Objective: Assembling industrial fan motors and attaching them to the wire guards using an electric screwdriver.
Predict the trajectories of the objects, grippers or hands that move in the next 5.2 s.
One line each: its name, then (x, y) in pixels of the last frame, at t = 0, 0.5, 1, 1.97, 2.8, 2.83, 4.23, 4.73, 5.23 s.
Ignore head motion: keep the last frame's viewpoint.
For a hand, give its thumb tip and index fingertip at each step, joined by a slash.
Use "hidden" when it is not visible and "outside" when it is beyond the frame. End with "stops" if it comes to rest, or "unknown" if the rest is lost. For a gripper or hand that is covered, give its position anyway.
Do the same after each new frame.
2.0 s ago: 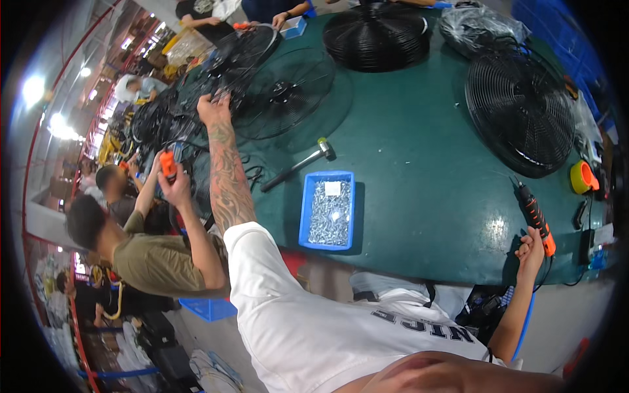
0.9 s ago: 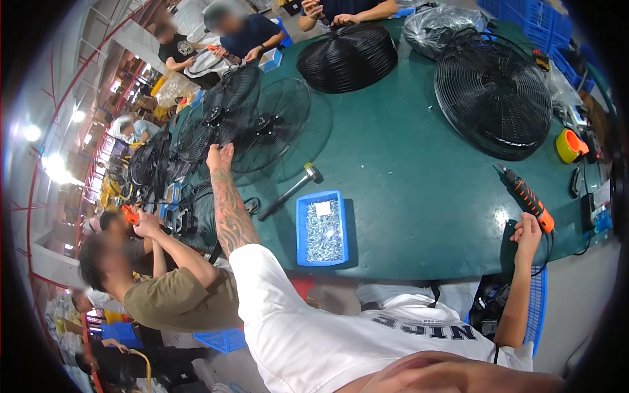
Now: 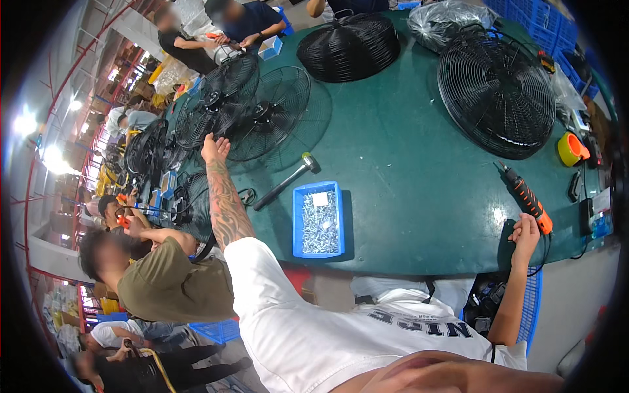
black wire fan guard with attached motor: (214, 102) (219, 95) (221, 92) (212, 113) (208, 121) (208, 121) hidden hidden hidden
left hand: (210, 133)/(216, 138) (224, 118)/(208, 117) (238, 104)/(227, 96) (226, 156)/(218, 150) (236, 157)/(223, 140) (236, 158)/(223, 140) (457, 285)/(477, 259) (458, 290)/(476, 254) (458, 297)/(469, 267)
right hand: (525, 215)/(520, 215) (525, 216)/(520, 215) (526, 218)/(521, 217) (526, 216)/(521, 216) (525, 216)/(520, 215) (525, 216)/(520, 215) (477, 270)/(476, 276) (489, 278)/(485, 290) (467, 191)/(471, 198)

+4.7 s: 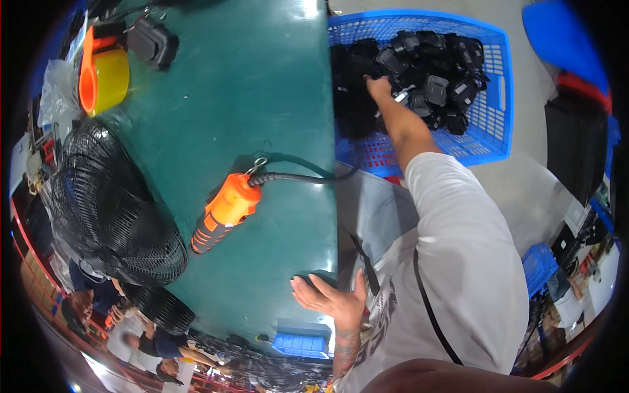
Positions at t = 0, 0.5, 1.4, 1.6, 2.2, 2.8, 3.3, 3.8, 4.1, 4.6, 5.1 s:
black fan motor with handle: hidden hidden (377, 241) (352, 297) (287, 317) (290, 311) (292, 308) (290, 306) (287, 307) (286, 339) (286, 339)
round black wire fan guard: (116, 208) (116, 208) (116, 208) (116, 208) (116, 208) (126, 231) (133, 247) (114, 269) (120, 303) (228, 387) (276, 352)
left hand: (359, 268)/(308, 272) (368, 263)/(329, 258) (369, 294)/(321, 273) (370, 334)/(315, 304) (318, 311)/(285, 322) (323, 302)/(287, 320) (324, 308)/(289, 318) (321, 305)/(288, 316) (317, 305)/(286, 315) outside/(272, 383) (321, 369)/(299, 351)
right hand: (365, 76)/(382, 77) (251, 136)/(259, 124) (390, 230)/(401, 189) (341, 338)/(335, 292) (312, 325)/(265, 326) (311, 316)/(267, 322) (156, 289)/(134, 285) (138, 284)/(118, 279) (131, 333)/(110, 321) (248, 364)/(241, 386) (247, 376)/(205, 341)

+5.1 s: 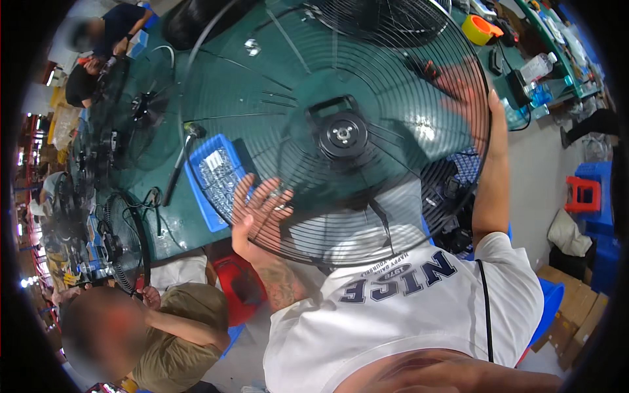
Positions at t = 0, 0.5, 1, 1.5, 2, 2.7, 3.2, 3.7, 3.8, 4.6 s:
round black wire fan guard: (336, 123) (343, 142) (345, 142) (339, 146) stops
orange and black electric screwdriver: (437, 77) (437, 77) (437, 77) (437, 77) (439, 76) (461, 79) (493, 67) (489, 154) (486, 156) (473, 127)
small silver screw: hidden hidden hidden hidden hidden hidden hidden (376, 172) (379, 176) (380, 154)
left hand: (248, 218)/(250, 177) (258, 221)/(268, 189) (240, 221)/(265, 193) (230, 202)/(223, 187) (230, 196)/(229, 189) (209, 178)/(214, 184) (214, 169)/(220, 177) (376, 180)/(373, 168) (378, 183)/(378, 171) (365, 181)/(359, 164)
right hand: (488, 92)/(464, 63) (454, 107)/(417, 98) (455, 116)/(420, 110) (490, 93)/(474, 101) (487, 84)/(476, 86) (507, 71)/(506, 65) (518, 58)/(500, 40) (593, 159)/(577, 117) (582, 184)/(565, 143) (550, 145)/(499, 88)

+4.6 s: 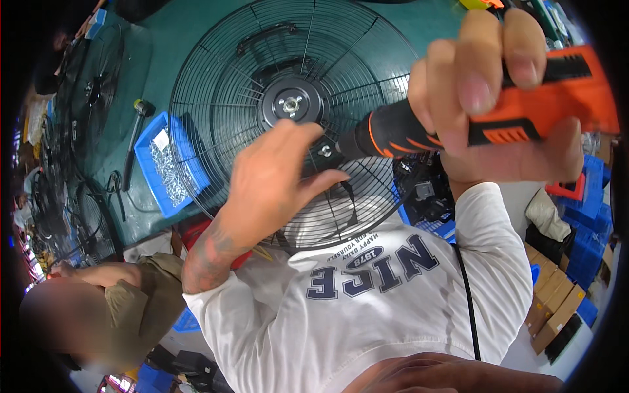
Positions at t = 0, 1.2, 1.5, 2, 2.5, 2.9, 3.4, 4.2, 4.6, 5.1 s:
round black wire fan guard: (294, 115) (309, 113) (303, 113) (301, 113) (300, 110) (300, 110) (300, 110) (312, 109) (302, 110) (296, 111)
orange and black electric screwdriver: (472, 113) outside (146, 32) (121, 54) (178, 22) (237, 11) (64, 270) (208, 20) (159, 42) (136, 47)
small silver screw: (325, 150) (272, 60) (265, 66) (271, 64) (269, 68) hidden hidden hidden hidden hidden
small silver screw: hidden hidden hidden hidden hidden (289, 124) (307, 131) hidden hidden (238, 84)
left hand: (325, 159)/(316, 139) (185, 128)/(193, 127) (187, 128)/(195, 127) (185, 126)/(196, 127) (145, 140)/(158, 127) (277, 129)/(273, 126) (298, 143)/(292, 134) (198, 126)/(192, 119) (195, 128)/(198, 121) (189, 124)/(190, 117)
right hand: (583, 192)/(543, 85) (321, 24)/outside outside/(309, 5) (429, 11)/(308, 6) outside/(301, 7) (301, 13)/(281, 18) unknown

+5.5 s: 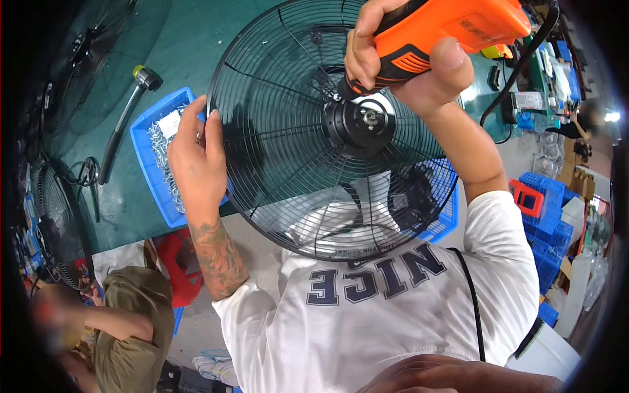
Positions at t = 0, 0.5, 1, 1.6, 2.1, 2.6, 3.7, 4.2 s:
orange and black electric screwdriver: (428, 41) (399, 34) (513, 105) (494, 198) (483, 172) (455, 171) (442, 151) (512, 189)
small silver screw: hidden hidden hidden (348, 165) (349, 152) (343, 147) (335, 147) (335, 147)
small silver screw: hidden hidden hidden hidden (269, 155) hidden hidden (346, 163)
left hand: (214, 117)/(205, 102) (126, 147)/(130, 118) (313, 146)/(329, 152) (360, 187)/(352, 178) (292, 153)/(300, 128) (279, 141)/(302, 137) (331, 172)/(325, 164) (346, 174)/(344, 163)
right hand: (480, 70)/(369, 25) (393, 28)/(335, 28) (605, 124)/(545, 65) (561, 256)/(542, 204) (536, 242)/(451, 143) (480, 241)/(401, 149) (445, 213)/(360, 133) (572, 241)/(523, 168)

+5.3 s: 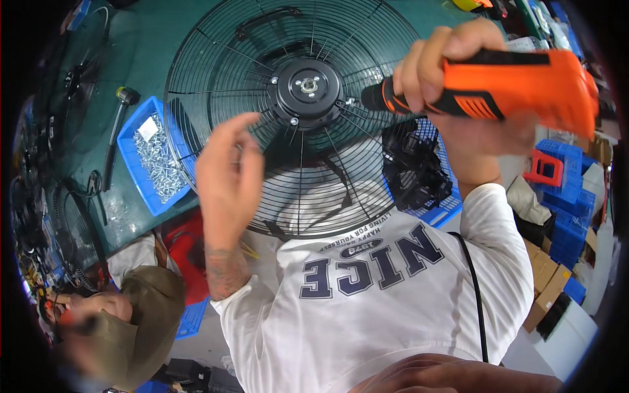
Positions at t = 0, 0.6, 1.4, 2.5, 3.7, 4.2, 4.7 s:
black fan motor with handle: (308, 89) (308, 89) (308, 89) (304, 101) (65, 89) hidden (24, 160)
round black wire fan guard: (305, 103) (305, 103) (305, 103) (302, 105) (102, 92) hidden (25, 162)
orange and black electric screwdriver: (482, 88) (416, 52) (342, 15) (444, 41) (432, 39) stops
small silver screw: (274, 81) (274, 81) (274, 81) (271, 93) hidden hidden hidden
small silver screw: (294, 122) (294, 122) (294, 122) (289, 134) hidden hidden hidden
small silver screw: (350, 101) (328, 89) (318, 97) (330, 117) hidden hidden hidden
left hand: (257, 147)/(254, 119) (205, 144)/(212, 119) (207, 137)/(210, 113) (161, 160)/(161, 162) (77, 202)/(81, 160) unknown
right hand: (548, 145)/(456, 47) (517, 152)/(405, 55) (467, 97)/(373, 36) (463, 48)/(434, 40) (441, 36)/(425, 42) (440, 47)/(429, 54) (437, 46)/(429, 56)

